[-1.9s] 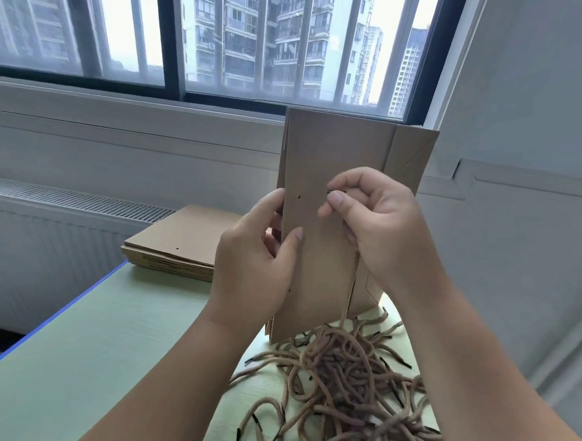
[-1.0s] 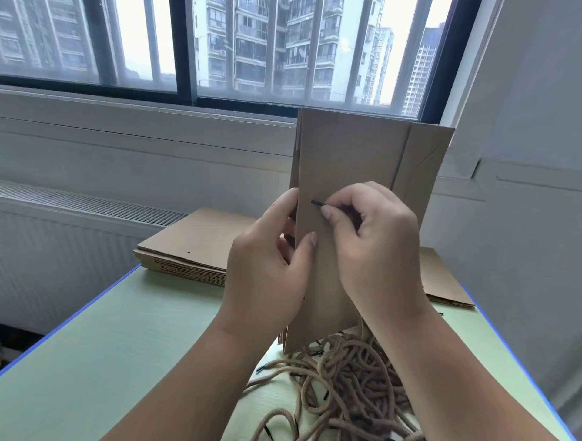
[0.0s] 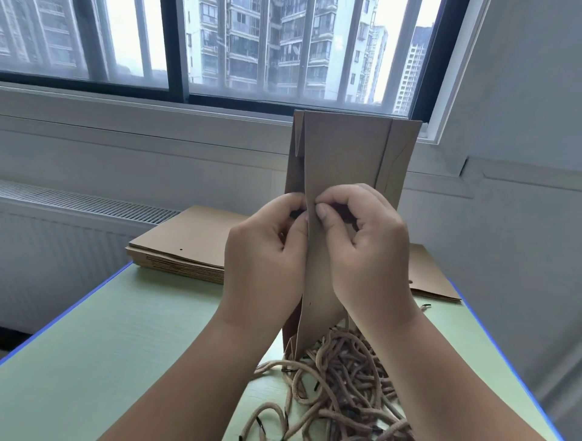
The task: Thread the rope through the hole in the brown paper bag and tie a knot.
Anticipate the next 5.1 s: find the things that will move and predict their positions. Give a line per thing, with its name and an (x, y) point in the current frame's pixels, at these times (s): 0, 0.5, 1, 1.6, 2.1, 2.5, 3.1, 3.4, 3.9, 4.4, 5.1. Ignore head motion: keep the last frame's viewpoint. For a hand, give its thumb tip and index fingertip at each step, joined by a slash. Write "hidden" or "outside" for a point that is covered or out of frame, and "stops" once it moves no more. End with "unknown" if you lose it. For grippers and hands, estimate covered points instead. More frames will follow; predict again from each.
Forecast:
brown paper bag: (341, 223) (350, 222) (365, 222) (359, 221) (352, 218) stops
brown rope with black tips: (341, 214) (333, 229) (346, 287) (339, 263) (338, 268) (360, 242) (360, 244) (359, 244) (359, 241) (361, 239) (360, 232)
left hand: (307, 210)/(324, 206) (308, 222)/(318, 222) (317, 225)/(332, 236) (322, 257)/(330, 269) (303, 272)/(316, 286) (302, 281)/(321, 293) (304, 282)/(319, 295) (299, 285)/(317, 296) (298, 282)/(319, 292) (301, 281)/(322, 291) (302, 289)/(313, 293)
right hand: (328, 206)/(320, 204) (331, 234)/(327, 224) (343, 232)/(335, 220) (333, 250)/(336, 251) (331, 333)/(333, 341) (331, 308)/(326, 318) (331, 299)/(334, 301) (332, 299)/(344, 307) (333, 297)/(347, 305) (334, 295)/(346, 303) (310, 301)/(339, 297)

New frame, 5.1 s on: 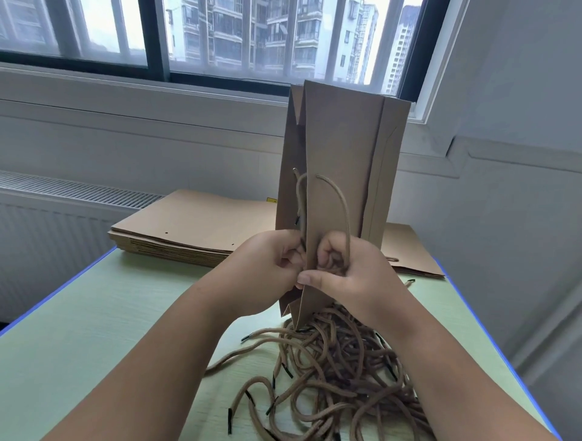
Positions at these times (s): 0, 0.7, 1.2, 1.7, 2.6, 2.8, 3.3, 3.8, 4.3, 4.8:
brown paper bag: (339, 195) (344, 194) (331, 203) (309, 233) (301, 235) (300, 235) (308, 221) (300, 187) (365, 189) (314, 191)
brown rope with black tips: (346, 209) (343, 206) (340, 203) (300, 220) (287, 231) (286, 231) (290, 217) (271, 200) hidden hidden
left hand: (289, 268)/(300, 271) (295, 260)/(314, 273) (303, 254)/(332, 254) (281, 228)/(299, 226) (279, 235)/(277, 236) (278, 231)/(274, 233) (298, 225)/(292, 237) (264, 218)/(276, 212) (264, 206)/(291, 186) (260, 219)/(270, 181)
right hand: (297, 277)/(325, 273) (313, 264)/(343, 271) (327, 253)/(349, 259) (326, 264)/(334, 260) (305, 271)/(313, 275) (302, 271)/(309, 276) (306, 262)/(312, 269) (315, 240)/(333, 258) (342, 211)/(335, 202) (383, 217)/(367, 199)

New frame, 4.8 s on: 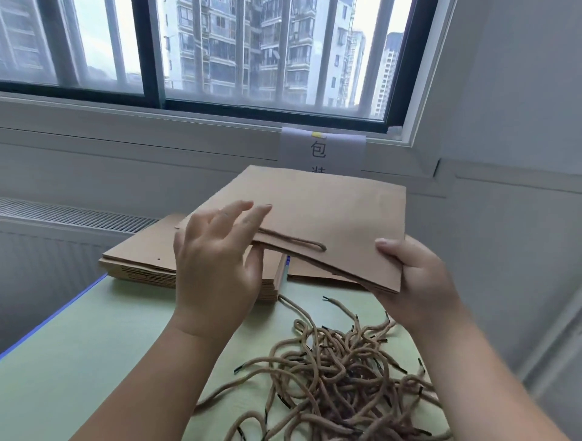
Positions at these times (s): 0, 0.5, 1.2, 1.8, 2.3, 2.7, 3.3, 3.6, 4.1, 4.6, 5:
brown paper bag: (305, 218) (331, 232) (364, 221) (358, 174) (346, 215) (328, 220) (373, 210) (365, 209) stops
brown rope with black tips: hidden hidden hidden (335, 191) (296, 220) (279, 238) (332, 243) (342, 236) (337, 240) (336, 237) (336, 235)
left hand: (252, 247)/(262, 209) (285, 267)/(282, 242) (285, 245)/(286, 232) (290, 241)/(306, 243) (278, 251)/(279, 201) (276, 247)/(279, 244) (308, 276)/(326, 265) (320, 280)/(334, 272) (304, 281)/(322, 280) (305, 284)/(321, 286) (301, 264)/(300, 242)
right hand: (373, 242)/(357, 225) (402, 250)/(389, 240) (446, 205)/(427, 205) (361, 223)/(377, 196) (387, 242)/(392, 231) (375, 246)/(383, 222) (304, 258)/(340, 257) (335, 249)/(344, 255) (334, 244)/(341, 248) (330, 243)/(341, 239) (332, 238)/(342, 236)

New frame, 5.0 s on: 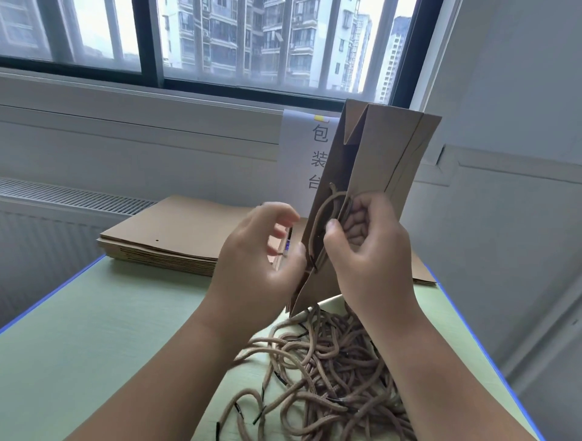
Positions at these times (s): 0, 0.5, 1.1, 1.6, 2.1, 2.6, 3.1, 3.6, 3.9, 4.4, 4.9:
brown paper bag: (364, 191) (362, 192) (361, 191) (376, 193) (387, 198) (402, 193) (447, 161) (437, 201) (443, 195) (413, 232) (415, 239)
brown rope with black tips: (336, 216) (335, 218) (329, 217) (344, 213) (359, 211) (374, 211) (423, 183) (442, 197) (468, 187) hidden hidden
left hand: (300, 245)/(300, 223) (297, 295)/(286, 285) (305, 243)/(314, 269) (324, 249)/(322, 276) (327, 270)/(344, 280) (353, 278)/(359, 266) (359, 266)/(359, 197) (324, 240)/(338, 218) (345, 223)/(352, 219) (344, 217)/(347, 221) (363, 215)/(367, 217)
right hand: (332, 220)/(342, 218) (331, 216)/(342, 217) (329, 218)/(338, 216) (328, 220)/(349, 219) (341, 228)/(354, 225) (346, 223)/(368, 231) (390, 209)/(403, 206) (389, 213)/(400, 194) (397, 204)/(405, 184) (425, 215)/(438, 206) (425, 227)/(429, 229)

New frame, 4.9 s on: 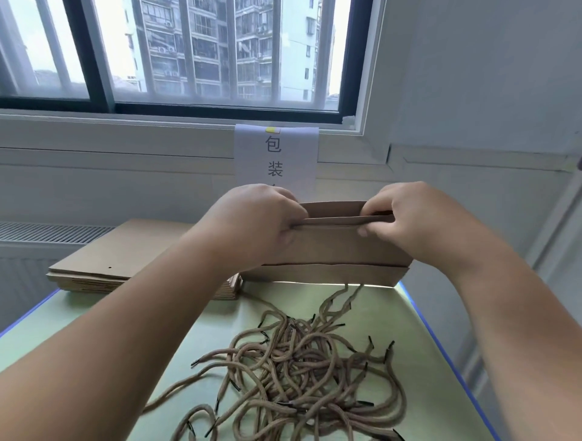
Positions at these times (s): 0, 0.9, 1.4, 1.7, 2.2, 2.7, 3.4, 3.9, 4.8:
brown paper bag: (327, 244) (335, 191) (312, 243) (313, 245) (314, 246) (313, 246) (293, 252) stops
brown rope with black tips: hidden (336, 188) (318, 254) (318, 258) (318, 264) (316, 263) (294, 266) stops
brown paper bag: (132, 247) (132, 247) (132, 247) (132, 247) (132, 247) (132, 247) (121, 249) (62, 252) (195, 192)
left hand: (298, 223)/(304, 224) (277, 173)/(284, 175) (265, 257)/(278, 261) (269, 262)/(290, 255) (300, 279)/(312, 258) (312, 282)/(309, 256) (173, 264)/(179, 258) (200, 257)/(200, 282) (187, 259)/(205, 253)
right hand: (357, 228)/(360, 229) (405, 190)/(395, 187) (359, 257)/(348, 255) (360, 266)/(344, 258) (341, 275)/(323, 261) (342, 272)/(325, 260) (208, 275)/(210, 260) (234, 255)/(242, 262) (290, 239)/(307, 202)

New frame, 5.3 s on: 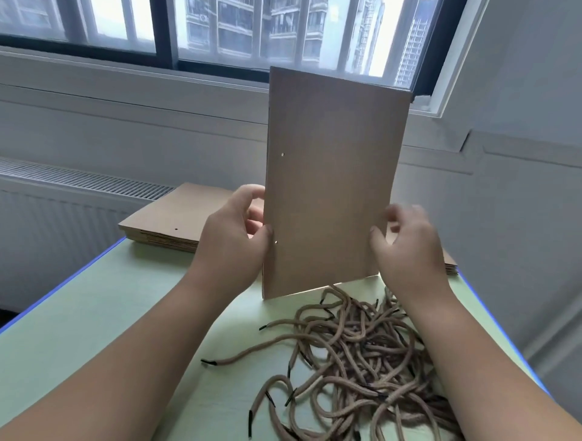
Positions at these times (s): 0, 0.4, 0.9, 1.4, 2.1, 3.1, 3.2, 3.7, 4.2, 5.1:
brown paper bag: (332, 182) (327, 152) (315, 156) (324, 168) (341, 179) (336, 180) (332, 183) (344, 180) (322, 189) (338, 187)
brown rope with black tips: hidden (319, 279) (317, 281) (362, 274) (355, 266) (313, 226) (316, 224) (347, 267) (346, 252) (348, 205)
left hand: (267, 225)/(279, 199) (257, 209)/(262, 184) (257, 209)/(260, 186) (262, 214)/(262, 190) (270, 221)/(300, 174) (294, 230)/(301, 226) (298, 234)/(305, 226) (286, 225)/(287, 155) (299, 220)/(307, 221) (296, 214)/(292, 153)
right hand: (374, 228)/(374, 219) (339, 275)/(341, 284) (316, 288)/(336, 294) (363, 247)/(370, 236) (332, 235)/(336, 222) (298, 227)/(295, 214) (305, 223)/(301, 220) (322, 225)/(329, 215) (333, 214)/(345, 209) (332, 198)/(323, 187)

